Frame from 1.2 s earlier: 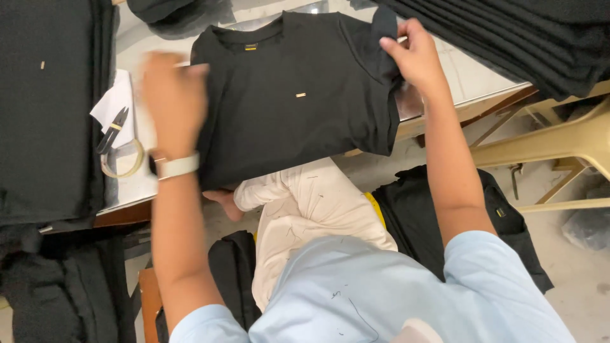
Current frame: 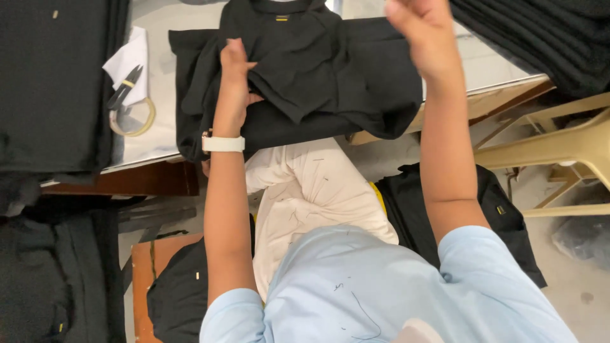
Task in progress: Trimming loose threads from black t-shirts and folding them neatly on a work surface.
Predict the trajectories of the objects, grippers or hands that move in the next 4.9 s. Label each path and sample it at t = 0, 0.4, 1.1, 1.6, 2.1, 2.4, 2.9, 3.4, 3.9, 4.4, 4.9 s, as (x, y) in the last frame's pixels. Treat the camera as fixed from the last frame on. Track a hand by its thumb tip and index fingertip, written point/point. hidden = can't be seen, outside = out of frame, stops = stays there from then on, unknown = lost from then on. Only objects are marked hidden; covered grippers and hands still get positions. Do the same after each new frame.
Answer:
black t-shirt: (297, 76) (296, 79) (293, 82) (297, 79) (291, 77) (292, 80) (290, 85) (289, 82) (288, 82) (295, 85) (314, 69)
left hand: (241, 48)/(245, 36) (246, 74)/(233, 55) (290, 104)/(284, 109) (281, 99)/(280, 109) (281, 99)/(281, 104) (278, 95)/(280, 106) (291, 111)/(289, 114) (273, 104)/(263, 101) (302, 105)/(277, 89) (192, 84)/(212, 70) (203, 24)/(203, 11)
right hand: (376, 16)/outside (344, 62)/(339, 36) (315, 62)/(321, 77) (320, 59)/(323, 80) (357, 119)/(360, 117) (432, 92)/(408, 111) (328, 75)/(325, 67) (324, 81)/(333, 88) (333, 88)/(340, 88) (507, 58)/(537, 48) (252, 4)/outside

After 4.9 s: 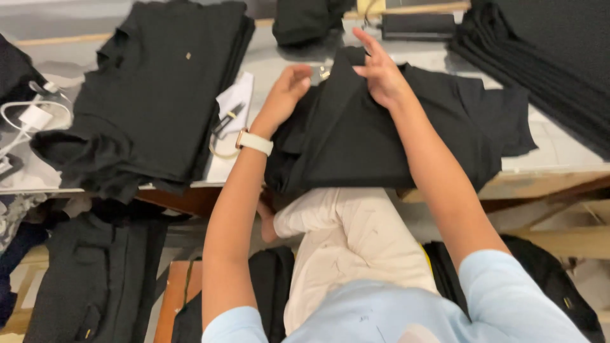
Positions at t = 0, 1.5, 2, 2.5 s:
black t-shirt: (396, 129) (382, 123) (389, 133) (369, 130)
left hand: (308, 81)/(309, 71) (339, 88)/(341, 81) (347, 103)/(352, 99) (219, 79)/(214, 66)

